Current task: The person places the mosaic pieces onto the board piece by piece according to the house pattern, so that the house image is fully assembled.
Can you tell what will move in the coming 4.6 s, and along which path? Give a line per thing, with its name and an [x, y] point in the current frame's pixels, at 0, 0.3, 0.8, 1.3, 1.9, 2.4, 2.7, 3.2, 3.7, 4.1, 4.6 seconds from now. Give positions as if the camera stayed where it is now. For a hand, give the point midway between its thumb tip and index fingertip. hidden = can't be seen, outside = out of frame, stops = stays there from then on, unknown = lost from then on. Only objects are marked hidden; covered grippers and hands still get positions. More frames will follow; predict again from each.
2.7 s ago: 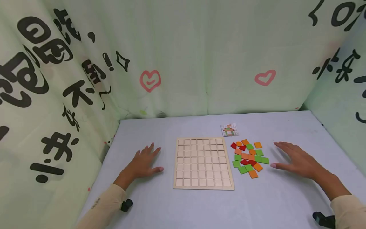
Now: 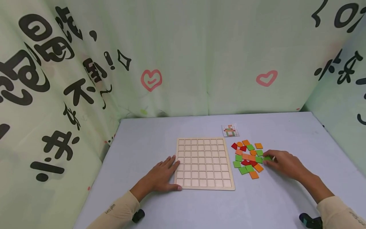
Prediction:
green square tile: [268, 159] [259, 158] [245, 159] [231, 162] [212, 171] [204, 174] [203, 173] [199, 176] [193, 179] [192, 179] [188, 181]
right hand: [266, 160] [259, 160] [246, 159] [234, 162] [216, 170] [209, 174] [208, 174] [204, 175] [199, 178] [196, 179] [192, 179]

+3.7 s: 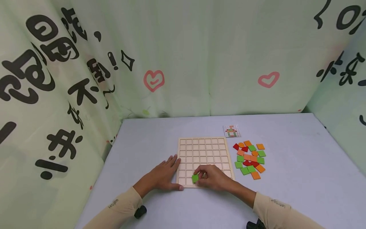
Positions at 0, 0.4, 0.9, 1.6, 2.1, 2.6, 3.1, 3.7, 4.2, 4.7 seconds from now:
right hand: [200, 178] [198, 179] [194, 179] [194, 179] [199, 177] [222, 168] [238, 164] stops

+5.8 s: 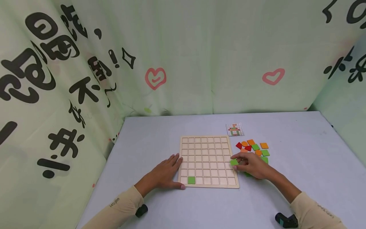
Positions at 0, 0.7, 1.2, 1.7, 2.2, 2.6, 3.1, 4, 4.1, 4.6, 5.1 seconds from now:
green square tile: [234, 162] [224, 167] [213, 169] [208, 169] [199, 171] [195, 171] [192, 172] stops
right hand: [236, 162] [227, 167] [217, 169] [212, 168] [204, 170] [200, 171] [197, 172] [197, 171] [197, 171] [201, 171] [223, 167]

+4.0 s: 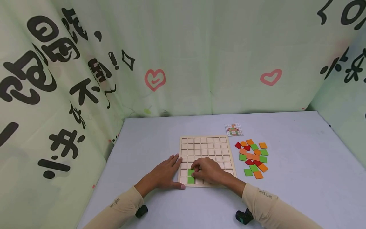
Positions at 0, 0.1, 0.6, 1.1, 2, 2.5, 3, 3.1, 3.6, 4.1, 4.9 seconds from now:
green square tile: [248, 172] [248, 172] [248, 172] [248, 172] [248, 171] [247, 170] [245, 168] [244, 168] [238, 169] [235, 171] [222, 172]
right hand: [196, 171] [196, 171] [200, 171] [222, 167] [247, 171] [247, 171] [244, 169] [242, 169] [238, 170] [235, 172] [226, 170]

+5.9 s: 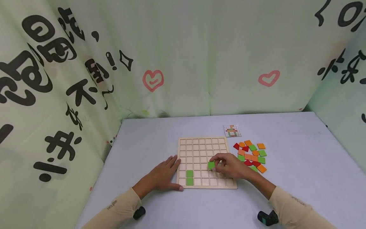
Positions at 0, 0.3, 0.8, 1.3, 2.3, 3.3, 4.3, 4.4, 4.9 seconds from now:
green square tile: [211, 165] [207, 164] [199, 166] [196, 165] [190, 166] stops
right hand: [215, 165] [212, 164] [204, 165] [200, 164] [194, 165] [195, 165] [206, 165] [211, 165] [237, 165]

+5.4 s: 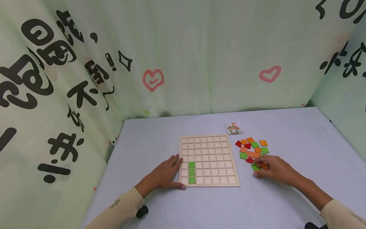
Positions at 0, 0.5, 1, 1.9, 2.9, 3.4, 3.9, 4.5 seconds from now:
orange square tile: [260, 173] [259, 173] [261, 172] [249, 171] [225, 172] [216, 174] [210, 176] [203, 178]
right hand: [255, 169] [260, 173] [260, 173] [249, 171] [228, 172] [220, 174] [214, 176] [207, 178]

